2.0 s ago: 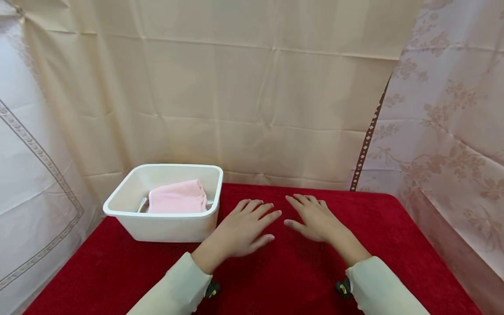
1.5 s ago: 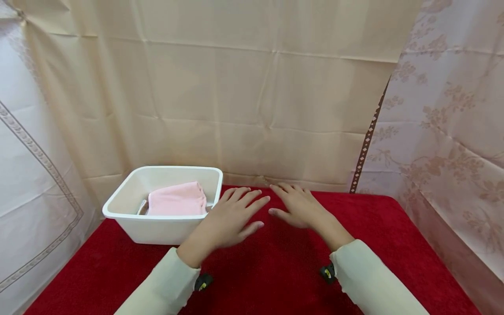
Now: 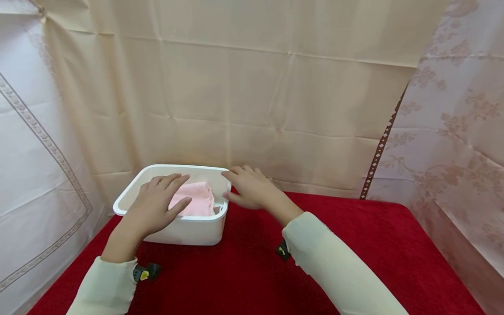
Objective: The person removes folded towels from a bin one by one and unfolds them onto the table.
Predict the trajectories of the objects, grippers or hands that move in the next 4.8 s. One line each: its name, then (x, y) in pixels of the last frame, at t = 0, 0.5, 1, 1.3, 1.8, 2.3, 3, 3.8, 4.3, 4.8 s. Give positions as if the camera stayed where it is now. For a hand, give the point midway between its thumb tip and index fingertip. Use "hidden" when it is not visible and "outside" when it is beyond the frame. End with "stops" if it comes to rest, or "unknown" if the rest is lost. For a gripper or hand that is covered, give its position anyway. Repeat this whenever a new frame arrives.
left hand: (190, 188) (153, 183) (134, 186) (128, 191) stops
right hand: (223, 184) (206, 186) (200, 186) (199, 187) (196, 187) (193, 191) (196, 194) (198, 199) (195, 193) (193, 190)

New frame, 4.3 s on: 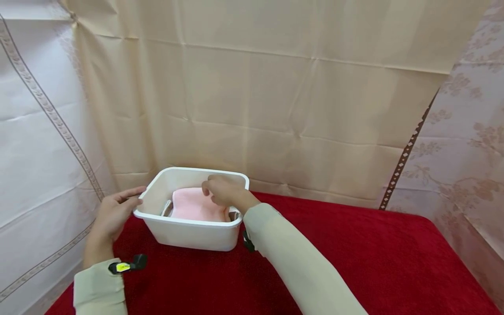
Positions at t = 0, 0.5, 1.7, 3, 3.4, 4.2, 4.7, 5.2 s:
pink folded towel: (198, 206) (199, 205) (198, 197) (236, 164) (253, 161) (306, 177) (325, 201) (329, 211)
right hand: (211, 197) (208, 193) (202, 178) (237, 134) (261, 129) (311, 144) (329, 169) (335, 182)

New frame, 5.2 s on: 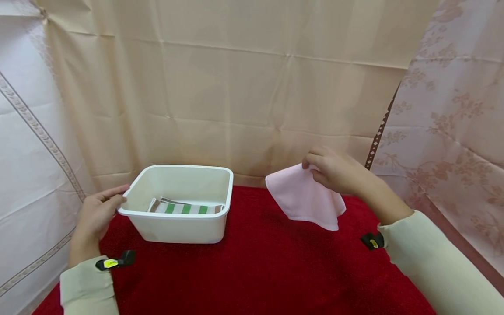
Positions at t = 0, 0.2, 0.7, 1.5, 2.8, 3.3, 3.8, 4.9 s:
pink folded towel: (305, 196) (305, 204) (308, 220) (311, 250) (312, 233) stops
left hand: (131, 192) (132, 191) (130, 191) (131, 191) (130, 191) (133, 191) (132, 192) (138, 175)
right hand: (311, 171) (311, 177) (315, 195) (321, 222) (318, 206) (320, 210) stops

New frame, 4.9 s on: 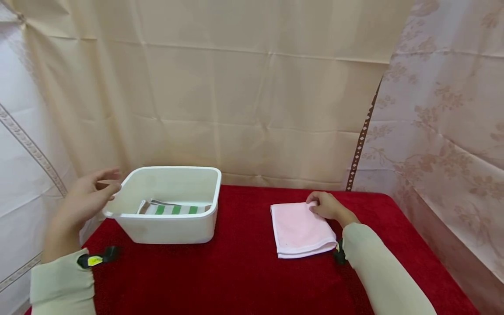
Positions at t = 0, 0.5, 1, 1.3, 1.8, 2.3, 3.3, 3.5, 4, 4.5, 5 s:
left hand: (124, 177) (179, 173) (237, 183) (264, 201) (275, 220) (277, 230) (290, 236) (289, 234) (276, 221) (272, 225) (276, 228)

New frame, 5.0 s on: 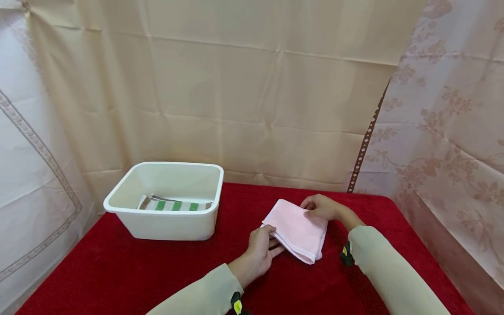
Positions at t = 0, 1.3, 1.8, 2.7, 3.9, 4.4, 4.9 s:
pink folded towel: (296, 229) (301, 222) (285, 226) (281, 232) (274, 234) stops
left hand: (278, 228) (280, 219) (261, 217) (262, 237) (249, 234) stops
right hand: (303, 212) (310, 206) (303, 219) (297, 221) (296, 229) (298, 224) (295, 221)

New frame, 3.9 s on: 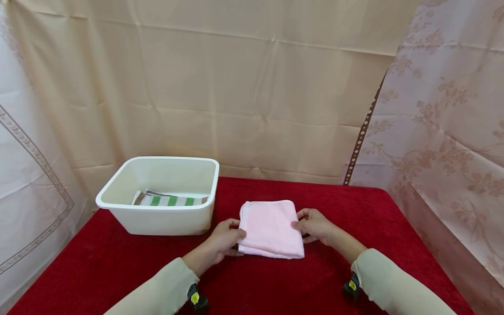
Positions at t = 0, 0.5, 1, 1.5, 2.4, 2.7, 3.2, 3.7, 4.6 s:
pink folded towel: (271, 228) (271, 229) (271, 229) (270, 228) (274, 217) (276, 204) (278, 183) (276, 188) (277, 210)
left hand: (246, 229) (244, 229) (245, 230) (246, 216) (253, 192) (256, 180) (256, 166) (253, 175) (253, 210)
right hand: (292, 223) (295, 218) (292, 215) (290, 211) (295, 197) (300, 186) (301, 170) (299, 178) (306, 212)

